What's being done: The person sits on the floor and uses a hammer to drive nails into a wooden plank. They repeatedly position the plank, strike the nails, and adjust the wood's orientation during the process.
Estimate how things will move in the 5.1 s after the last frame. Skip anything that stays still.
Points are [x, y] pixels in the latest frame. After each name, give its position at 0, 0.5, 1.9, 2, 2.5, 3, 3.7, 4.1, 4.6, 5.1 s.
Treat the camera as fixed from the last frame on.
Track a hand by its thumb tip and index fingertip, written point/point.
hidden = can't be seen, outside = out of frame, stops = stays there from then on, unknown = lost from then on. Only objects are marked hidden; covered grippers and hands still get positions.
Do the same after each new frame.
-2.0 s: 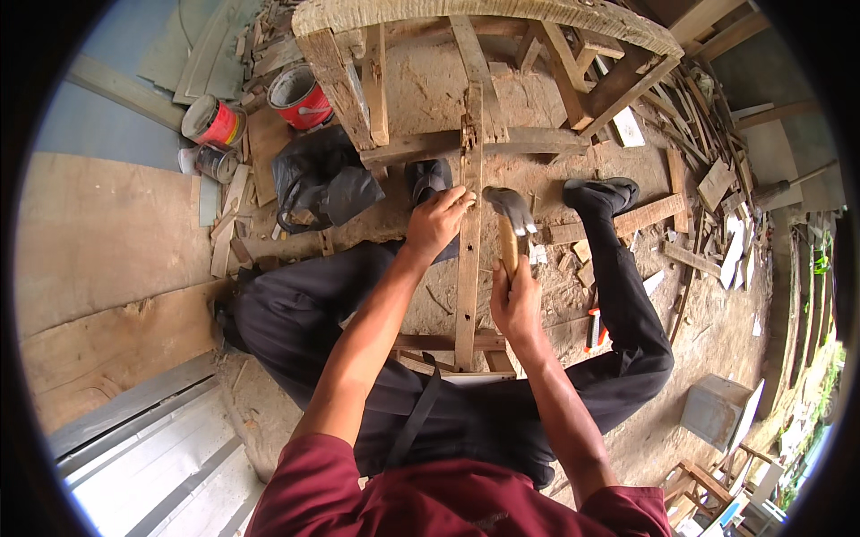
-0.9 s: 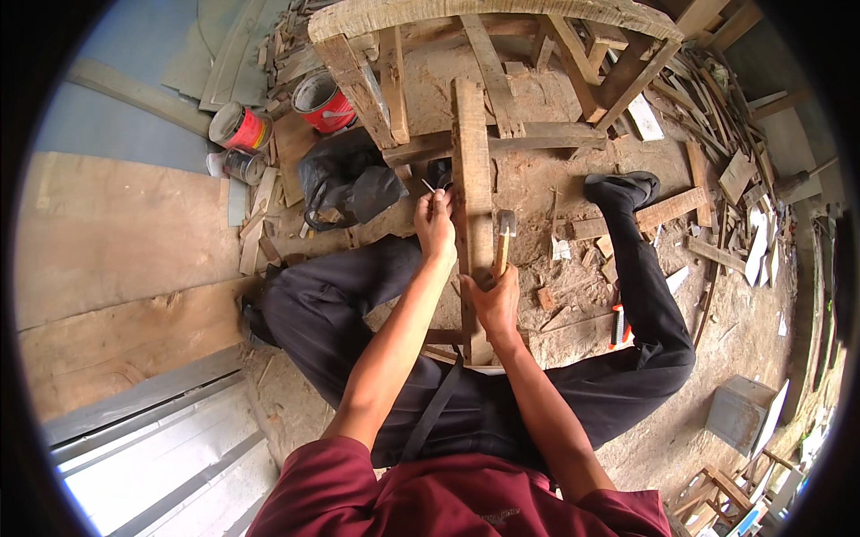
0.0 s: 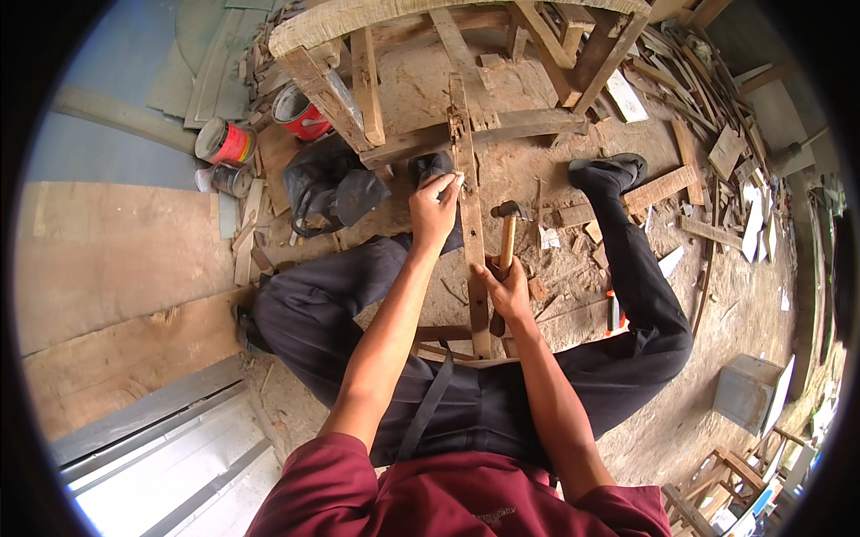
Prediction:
claw hammer with wooden handle: [507, 251] [504, 252] [508, 240] [499, 234] [525, 236] [497, 256] [491, 234] [508, 238] stops
left hand: [457, 177]/[456, 173] [464, 190]/[466, 182] [467, 191]/[467, 182] [465, 193]/[466, 184] [456, 185]/[456, 176] [455, 187]/[455, 182] [461, 193]/[462, 184] stops
right hand: [477, 267]/[491, 261] [479, 266]/[494, 261] [494, 254]/[503, 251] [495, 252]/[502, 251] [489, 257]/[510, 263] [463, 276]/[489, 279] [487, 251]/[496, 262] [485, 255]/[497, 259] [493, 258]/[503, 252] [492, 253]/[504, 252]

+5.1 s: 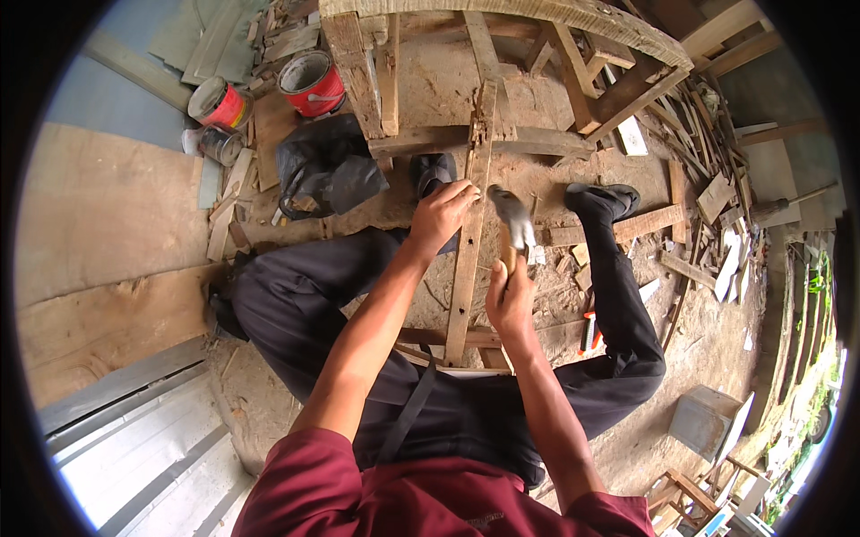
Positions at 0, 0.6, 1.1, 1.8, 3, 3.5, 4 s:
left hand: [473, 199]/[475, 189] [477, 196]/[475, 186] [494, 234]/[472, 212] [475, 195]/[473, 188] [479, 196]/[476, 189] [478, 195]/[476, 189] [499, 225]/[487, 219]
right hand: [492, 263]/[502, 264] [510, 261]/[509, 271] [495, 273]/[497, 281] [498, 265]/[498, 277] [501, 261]/[511, 259] [501, 260]/[507, 264] [510, 271]/[507, 278]

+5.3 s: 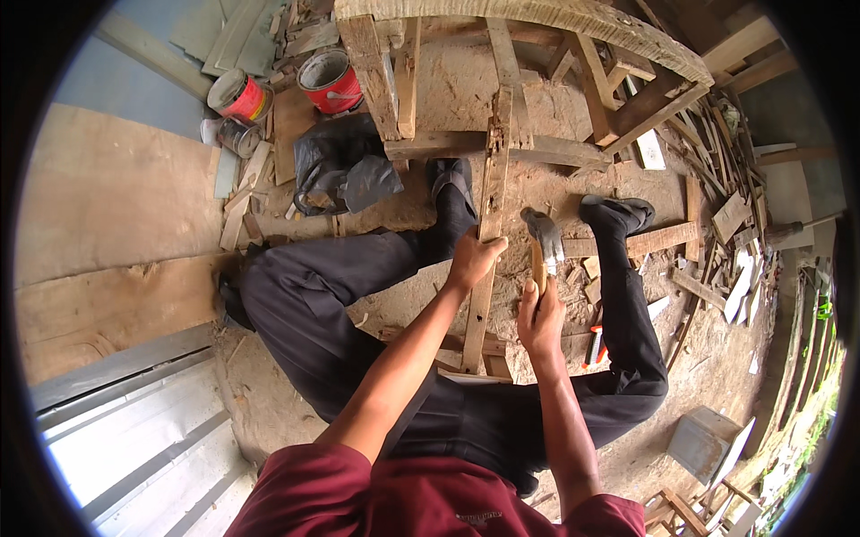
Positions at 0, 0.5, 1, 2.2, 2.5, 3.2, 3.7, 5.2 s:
claw hammer with wooden handle: [540, 262] [562, 278] [588, 247] [560, 268] [519, 284] [531, 338] [532, 347] [534, 338]
left hand: [504, 238]/[496, 241] [504, 232]/[476, 202] [601, 233]/[599, 242] [565, 250]/[566, 263] [531, 288]/[523, 287] [492, 296]/[516, 275] [510, 311]/[517, 302] [489, 198]/[488, 190]
right hand: [529, 282]/[532, 288] [558, 276]/[543, 288] [612, 290]/[615, 283] [665, 255]/[664, 249] [562, 267]/[550, 264] [534, 281]/[517, 300] [529, 298]/[514, 309] [543, 289]/[518, 285]

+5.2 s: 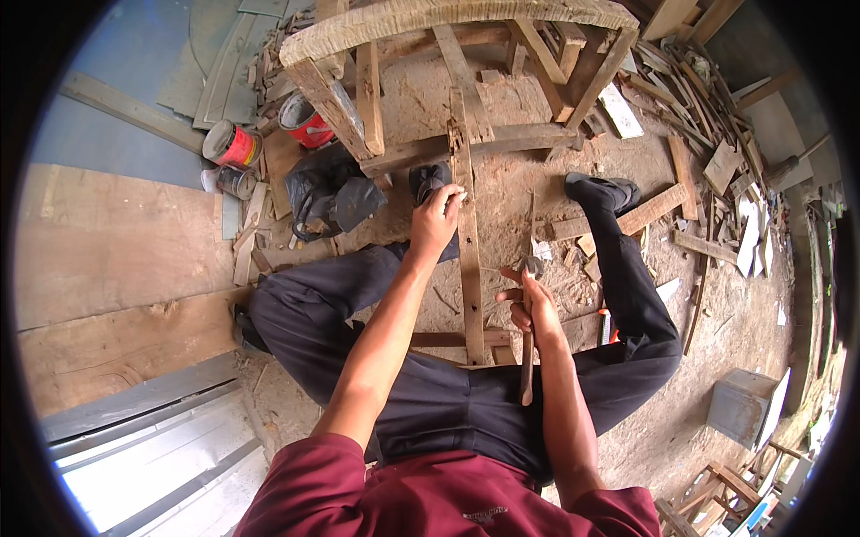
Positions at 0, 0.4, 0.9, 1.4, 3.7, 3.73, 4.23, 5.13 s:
claw hammer with wooden handle: [529, 322] [512, 347] [521, 314] [488, 290] [517, 254] [517, 255] [498, 235] [493, 231]
small metal nail: [464, 196] [469, 198] [445, 198] [462, 197] [470, 205] [471, 205] [469, 197] [467, 195]
left hand: [460, 195]/[458, 188] [465, 197]/[462, 189] [444, 202]/[439, 194] [462, 197]/[458, 192] [469, 205]/[460, 192] [469, 204]/[459, 191] stops
right hand: [528, 272]/[506, 273] [497, 317]/[498, 322] [501, 305]/[508, 310] [454, 291]/[489, 285] [506, 253]/[509, 256] [506, 255]/[508, 259] [488, 239]/[497, 244] [487, 239]/[497, 236]

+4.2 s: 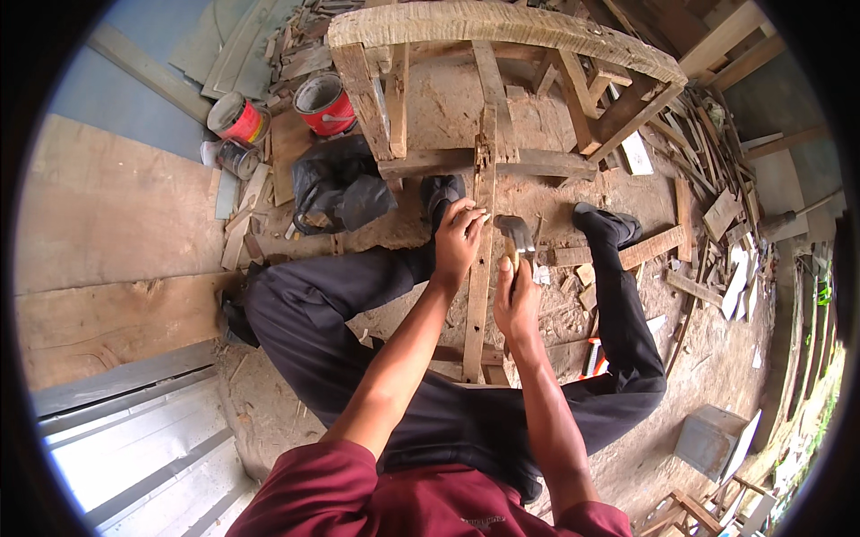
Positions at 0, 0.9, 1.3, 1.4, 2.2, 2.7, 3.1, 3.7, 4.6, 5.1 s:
claw hammer with wooden handle: [512, 260] [506, 255] [521, 252] [534, 257] [512, 262] [512, 247] [530, 268] [536, 262] [507, 276] [511, 256]
right hand: [503, 263]/[509, 269] [500, 263]/[509, 260] [506, 260]/[517, 261] [512, 261]/[523, 263] [506, 270]/[506, 264] [509, 257]/[506, 259] [511, 267]/[513, 260] [526, 268]/[517, 279] [477, 290]/[502, 292] [502, 271]/[508, 277]

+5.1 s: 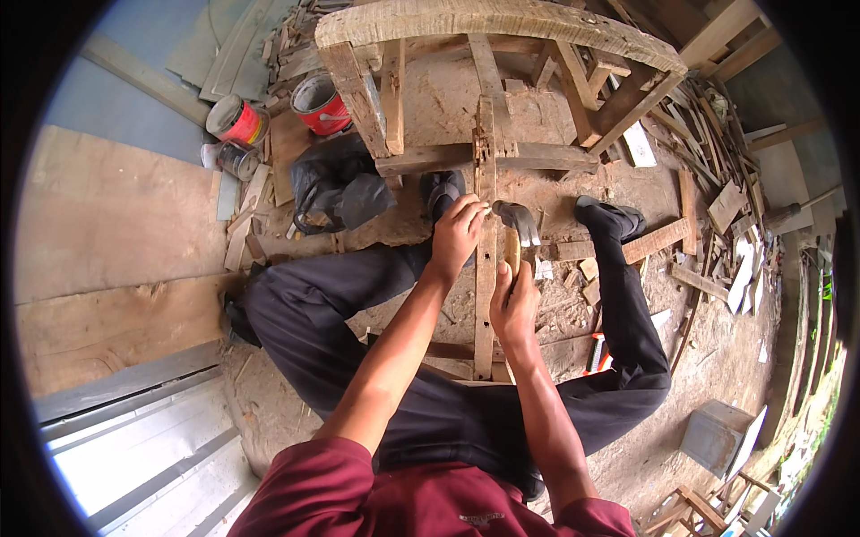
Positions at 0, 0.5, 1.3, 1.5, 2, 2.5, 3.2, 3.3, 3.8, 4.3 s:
claw hammer with wooden handle: [512, 251] [517, 251] [533, 269] [525, 250] [515, 248] [541, 262] [495, 288] stops
small metal nail: [486, 208] [489, 207] [490, 209] [488, 210] [487, 208] [485, 211] [462, 203] [465, 203] [471, 208] hidden
left hand: [484, 212]/[483, 205] [485, 211]/[484, 206] [488, 213]/[486, 207] [486, 210]/[484, 205] [485, 211]/[484, 205] [486, 211]/[482, 205] [460, 202]/[461, 197] [461, 201]/[462, 196] [466, 210]/[467, 204] [491, 218]/[480, 211]
right hand: [502, 267]/[510, 273] [501, 266]/[510, 261] [507, 269]/[517, 258] [510, 265]/[519, 258] [508, 261]/[513, 263] [519, 267]/[522, 278] [466, 297]/[492, 303] [468, 297]/[493, 303] [467, 296]/[491, 297] [479, 294]/[499, 299]

